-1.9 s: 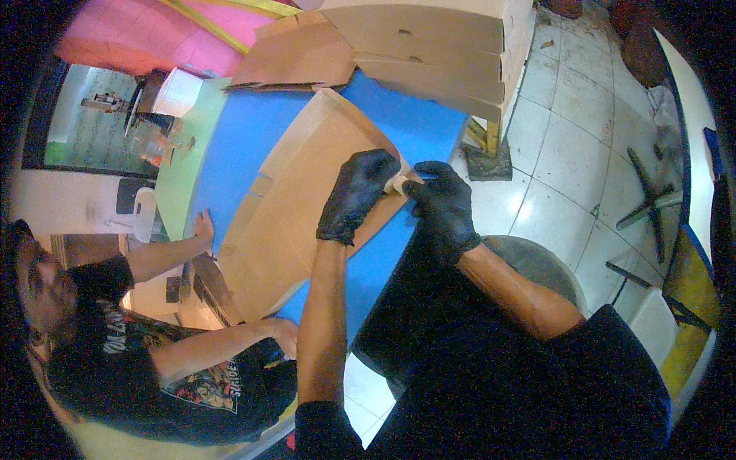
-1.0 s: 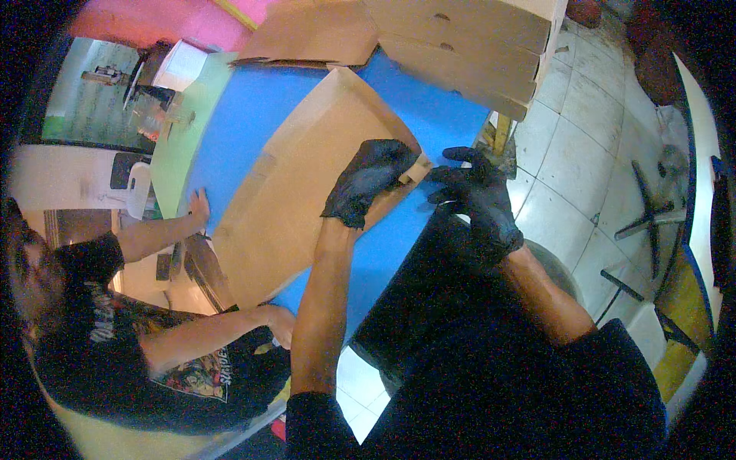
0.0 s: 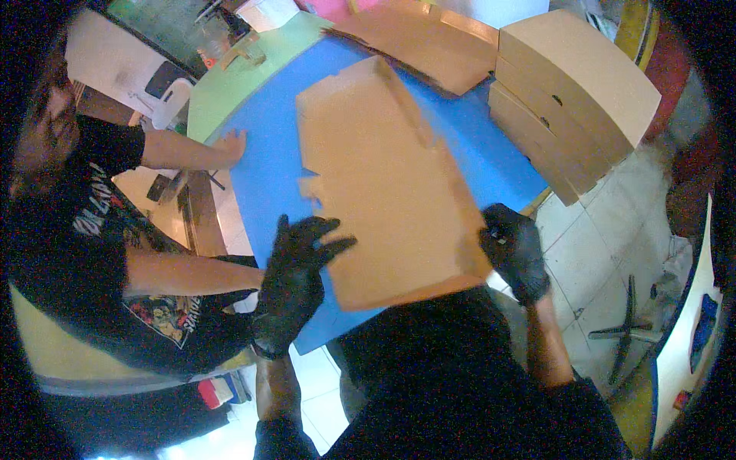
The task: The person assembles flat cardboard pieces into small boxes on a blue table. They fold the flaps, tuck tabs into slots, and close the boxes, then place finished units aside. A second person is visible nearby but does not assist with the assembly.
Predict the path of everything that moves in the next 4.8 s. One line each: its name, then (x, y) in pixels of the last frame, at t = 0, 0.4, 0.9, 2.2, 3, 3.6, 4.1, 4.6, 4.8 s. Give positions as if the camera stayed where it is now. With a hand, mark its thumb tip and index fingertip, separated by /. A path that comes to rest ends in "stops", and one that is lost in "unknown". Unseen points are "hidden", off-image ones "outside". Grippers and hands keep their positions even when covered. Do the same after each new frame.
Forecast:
brown cardboard pizza box: (385, 184) (327, 186) (325, 177) (325, 179) (353, 186) (371, 186) stops
left hand: (335, 272)/(357, 253) (418, 261)/(404, 259) (393, 234)/(379, 243) (395, 250)/(393, 243) (335, 219)/(306, 206) (321, 227)/(315, 214) (320, 225)/(310, 211) (317, 227)/(306, 214) (314, 221)/(312, 218)
right hand: (486, 231)/(487, 221) (419, 221)/(419, 196) (400, 234)/(402, 216) (406, 234)/(405, 205) (454, 226)/(460, 185) (392, 261)/(366, 226) (393, 266)/(364, 231) (391, 266)/(366, 232) (384, 250)/(363, 224)

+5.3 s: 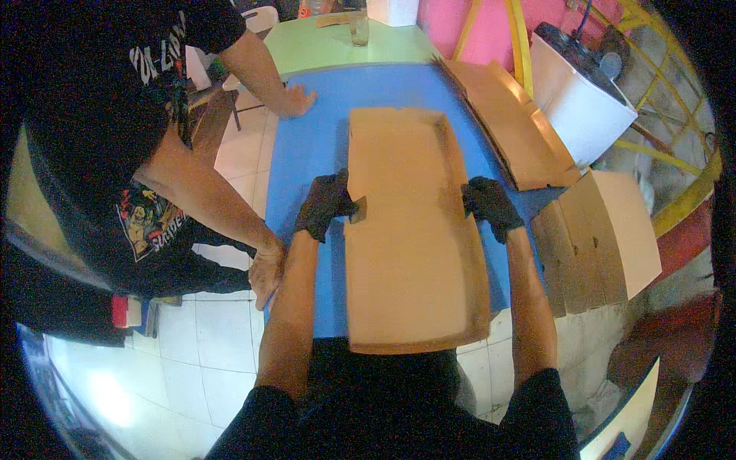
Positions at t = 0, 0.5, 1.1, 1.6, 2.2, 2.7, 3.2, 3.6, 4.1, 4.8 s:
brown cardboard pizza box: (412, 219) (407, 245) (410, 254) (390, 201) (378, 192) (377, 182) (365, 194) (375, 184) (369, 192) (388, 194)
left hand: (356, 204)/(344, 181) (351, 238)/(339, 220) (342, 229)/(329, 207) (446, 212)/(442, 204) (430, 209)/(424, 202) (429, 216)/(422, 208) (425, 207)/(426, 196) (432, 212)/(417, 207) (428, 211)/(428, 200) (448, 220)/(441, 213)
right hand: (461, 193)/(465, 198) (466, 243)/(474, 224) (465, 240)/(468, 222) (448, 206)/(450, 197) (454, 219)/(453, 206) (451, 209)/(451, 209) (455, 212)/(453, 205) (451, 211)/(454, 199) (453, 205)/(454, 206) (467, 218)/(478, 198)

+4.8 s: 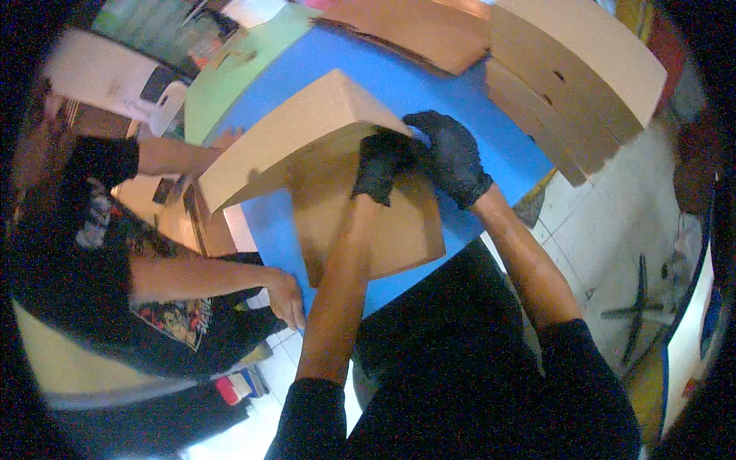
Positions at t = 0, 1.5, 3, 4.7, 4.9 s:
brown cardboard pizza box: (333, 172) (390, 115) (402, 115) (410, 136) (407, 137)
left hand: (413, 152)/(405, 148) (315, 157)/(316, 164) (354, 168)/(347, 160) (344, 192)/(346, 184) (345, 192)/(346, 183)
right hand: (409, 146)/(408, 119) (369, 164)/(358, 159) (364, 167)/(366, 159) (371, 195)/(368, 183) (366, 192)/(367, 181)

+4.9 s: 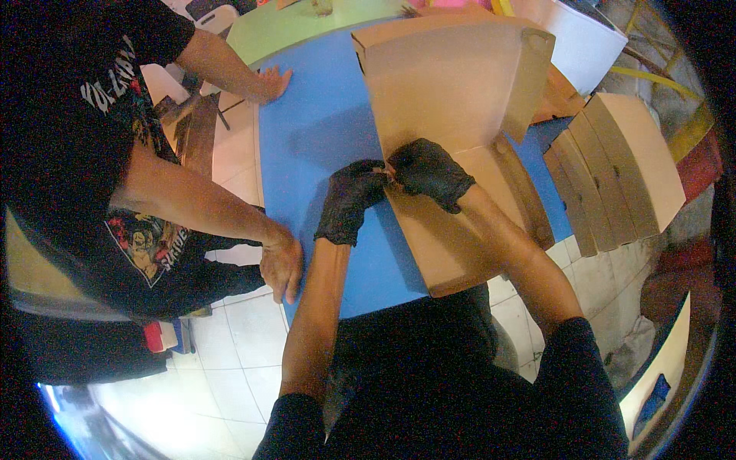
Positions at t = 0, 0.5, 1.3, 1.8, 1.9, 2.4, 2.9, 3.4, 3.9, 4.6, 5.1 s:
brown cardboard pizza box: (462, 155) (460, 148) (453, 152) (445, 152) (440, 152) (437, 152) (444, 151) (447, 143) (441, 186) (430, 180) (434, 173)
left hand: (387, 178)/(388, 170) (389, 173)/(388, 168) (378, 184)/(379, 168) (379, 182)/(373, 182) (375, 184)/(368, 185) (374, 180)/(373, 170) (351, 184)/(343, 148) (341, 151)/(348, 120) (366, 210)/(357, 180) (381, 236)/(359, 195) (374, 226)/(364, 200)
right hand: (401, 187)/(403, 177) (403, 180)/(406, 175) (386, 177)/(392, 172) (392, 177)/(389, 176) (392, 176)/(389, 176) (387, 183)/(392, 179) (488, 165)/(490, 159) (518, 140)/(518, 133) (519, 243)/(524, 190) (505, 236)/(514, 200) (534, 219)/(521, 198)

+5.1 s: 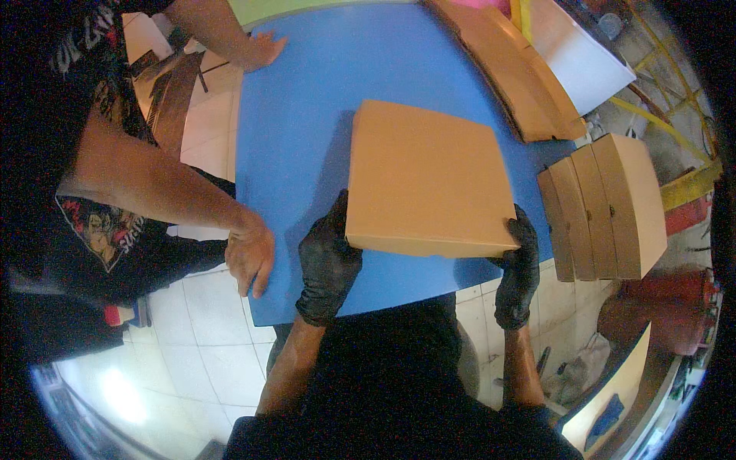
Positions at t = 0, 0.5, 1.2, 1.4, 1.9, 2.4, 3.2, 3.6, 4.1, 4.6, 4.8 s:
brown cardboard pizza box: (430, 179) (432, 181) (421, 177) (412, 180) (417, 178) (409, 217) (537, 182) (629, 196) (638, 197) stops
flat brown cardboard box blank: (515, 67) (515, 67) (515, 67) (515, 67) (515, 67) (515, 67) (515, 67) (515, 67) (515, 67) (515, 67) (494, 64)
left hand: (356, 225)/(349, 196) (358, 227)/(350, 198) (348, 236)/(340, 213) (346, 244)/(337, 233) (360, 236)/(344, 206) (335, 227)/(323, 201) (292, 140)/(293, 123) (315, 151)/(304, 121) (320, 150)/(318, 132) (324, 148)/(323, 133) (326, 145)/(323, 130)
right hand: (524, 243)/(513, 219) (515, 253)/(511, 231) (459, 255)/(463, 232) (446, 256)/(444, 230) (444, 253)/(445, 228) (460, 259)/(481, 219) (602, 288)/(613, 268) (654, 271)/(653, 260) (670, 274)/(684, 273) (515, 107)/(521, 95) (488, 94)/(500, 90)

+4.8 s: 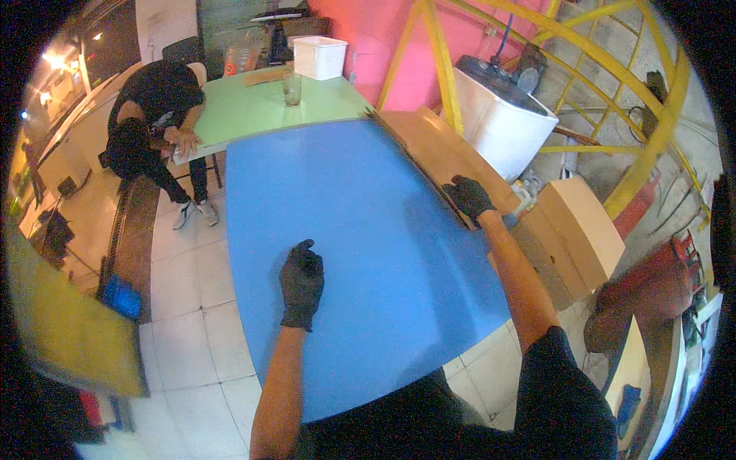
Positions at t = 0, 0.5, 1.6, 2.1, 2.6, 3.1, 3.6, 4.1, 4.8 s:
flat brown cardboard box blank: (443, 159) (445, 160) (446, 143) (444, 134) (423, 142) (365, 197) (368, 194) (366, 204) (277, 251)
left hand: (316, 258)/(311, 244) (320, 256)/(310, 240) (327, 256)/(311, 242) (325, 250)/(311, 235) (324, 252)/(311, 236) (284, 241)/(277, 225) (302, 253)/(283, 229) (295, 257)/(280, 232) (190, 327)/(187, 316)
right hand: (443, 189)/(452, 181) (456, 187)/(461, 184) (484, 150)/(484, 150) (492, 138)/(496, 138) (440, 156)/(431, 143) (419, 151)/(404, 144) (445, 134)/(426, 112) (488, 156)/(501, 81) (435, 189)/(436, 138)

